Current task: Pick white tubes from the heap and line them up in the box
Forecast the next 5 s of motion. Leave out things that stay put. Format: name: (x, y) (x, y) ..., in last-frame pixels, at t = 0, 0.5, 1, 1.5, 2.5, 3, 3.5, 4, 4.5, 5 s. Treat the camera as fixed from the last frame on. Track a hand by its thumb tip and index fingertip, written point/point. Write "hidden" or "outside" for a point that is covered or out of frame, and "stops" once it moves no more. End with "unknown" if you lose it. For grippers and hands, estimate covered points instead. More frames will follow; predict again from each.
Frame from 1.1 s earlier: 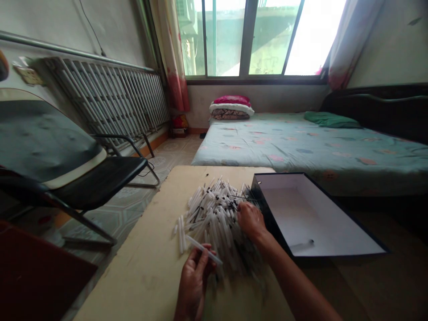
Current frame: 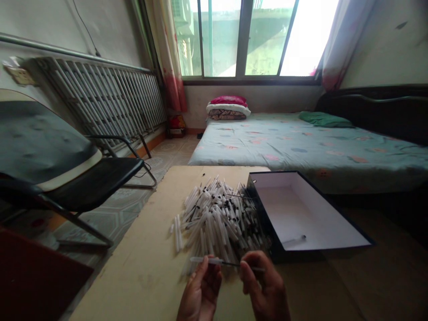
right hand: (240, 266)/(240, 266) (246, 242)/(241, 243) (244, 217)/(242, 219) (231, 261)/(230, 262) (231, 262)/(230, 277) (232, 264)/(231, 280) (231, 267)/(230, 285) (230, 267)/(231, 290) stops

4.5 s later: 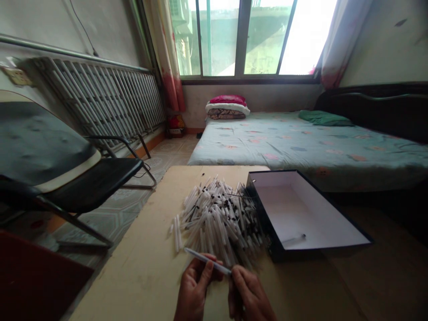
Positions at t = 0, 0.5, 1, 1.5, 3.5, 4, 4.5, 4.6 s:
translucent white pen tube: (209, 262) (208, 263) (209, 267) (259, 261) (231, 275) (232, 276) (225, 270) (244, 245)
left hand: (213, 262)/(213, 259) (214, 264)/(214, 263) (215, 269)/(215, 267) (244, 288)/(248, 282) (223, 260)/(226, 263) (221, 256)/(226, 266) (214, 252)/(217, 249) (205, 249)/(207, 242)
right hand: (231, 268)/(230, 290) (231, 270)/(228, 292) (231, 273)/(227, 296) (259, 271)/(251, 266) unknown

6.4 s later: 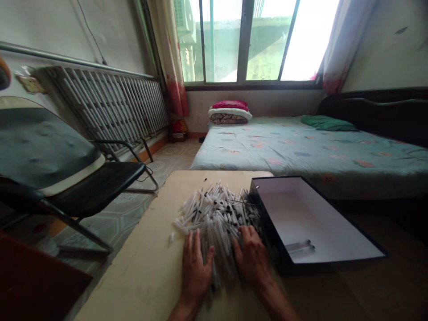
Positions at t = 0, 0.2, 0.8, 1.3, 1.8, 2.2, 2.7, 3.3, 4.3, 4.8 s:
translucent white pen tube: hidden hidden hidden (199, 252) (200, 254) (196, 257) (194, 257) (196, 261) (201, 265) (202, 264)
thin black ink refill: hidden hidden hidden hidden hidden (237, 267) (223, 293) (222, 289) hidden hidden
left hand: (209, 248)/(198, 231) (209, 246)/(200, 230) (208, 252)/(206, 239) (205, 251)/(208, 253) (206, 254)/(209, 256) (202, 256)/(204, 257) (199, 256)/(201, 257) (201, 259)/(203, 259) (201, 265)/(204, 261) (205, 263)/(206, 260)
right hand: (240, 239)/(237, 234) (248, 232)/(244, 230) (244, 239)/(244, 242) (232, 229)/(230, 228) (233, 221)/(234, 224) (251, 260)/(250, 266) (227, 293)/(223, 299) (224, 293)/(219, 297) (245, 264)/(240, 265) (248, 266)/(240, 265)

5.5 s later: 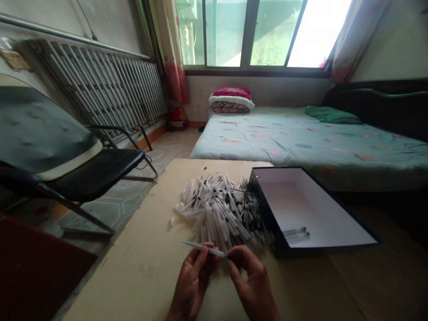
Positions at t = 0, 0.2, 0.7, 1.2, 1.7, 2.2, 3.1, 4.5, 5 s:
translucent white pen tube: (205, 249) (206, 250) (207, 252) (207, 253) (207, 252) (206, 252) (207, 254) (211, 258) (219, 257)
small black pen end plug: (226, 255) (228, 256) (230, 258) (229, 258) (229, 259) (228, 259) hidden (216, 290) hidden
left hand: (209, 249)/(210, 245) (210, 250)/(211, 246) (214, 254)/(216, 250) (212, 253)/(214, 251) (213, 254)/(215, 251) (213, 253)/(215, 250) (212, 255)/(215, 253) (215, 257)/(221, 258) (210, 269)/(217, 260)
right hand: (229, 263)/(229, 262) (227, 262)/(228, 262) (231, 257)/(230, 271) (230, 262)/(229, 279) (229, 262)/(229, 278) (229, 264)/(228, 270) (228, 265)/(227, 276) (255, 241)/(250, 237) (242, 250)/(242, 253)

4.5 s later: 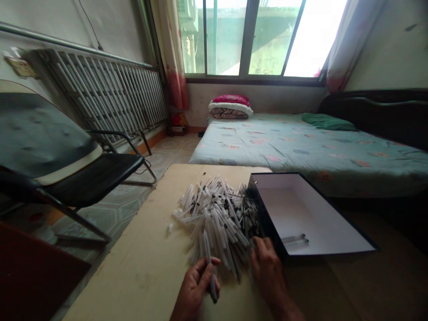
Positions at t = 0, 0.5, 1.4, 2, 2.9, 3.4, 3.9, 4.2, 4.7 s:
translucent white pen tube: (209, 266) (217, 264) (216, 271) (219, 282) (277, 240) (288, 234) (289, 237) (301, 252) (301, 252)
clear pen cap: hidden (241, 257) (232, 268) (236, 283) (300, 238) hidden hidden hidden hidden
left hand: (214, 264)/(219, 265) (209, 277)/(215, 267) (208, 278)/(217, 269) (210, 285)/(207, 293) (209, 268)/(211, 253) (188, 259)/(184, 249) stops
right hand: (254, 248)/(249, 244) (241, 257)/(240, 260) (236, 268)/(236, 273) (234, 280)/(237, 295) (282, 241)/(275, 236) (283, 226)/(284, 233) (286, 236)/(285, 238) (281, 215)/(283, 222) (249, 242)/(246, 244)

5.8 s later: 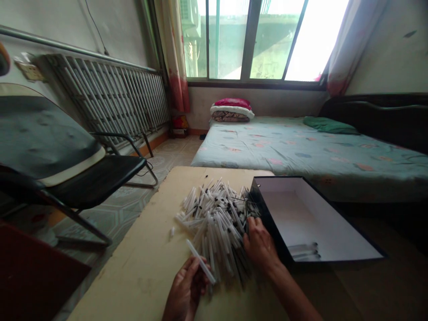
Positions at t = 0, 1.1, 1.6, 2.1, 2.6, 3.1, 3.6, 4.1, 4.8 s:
translucent white pen tube: (201, 261) (195, 253) (199, 257) (199, 257) (196, 255) (201, 258) (202, 259) (203, 261) (205, 263)
left hand: (201, 260)/(203, 261) (192, 256)/(192, 253) (196, 258)/(195, 255) (197, 260)/(198, 256) (197, 259)/(196, 253) (202, 260)/(200, 255) (207, 262)/(203, 257) (209, 263)/(206, 259) (209, 264)/(207, 261)

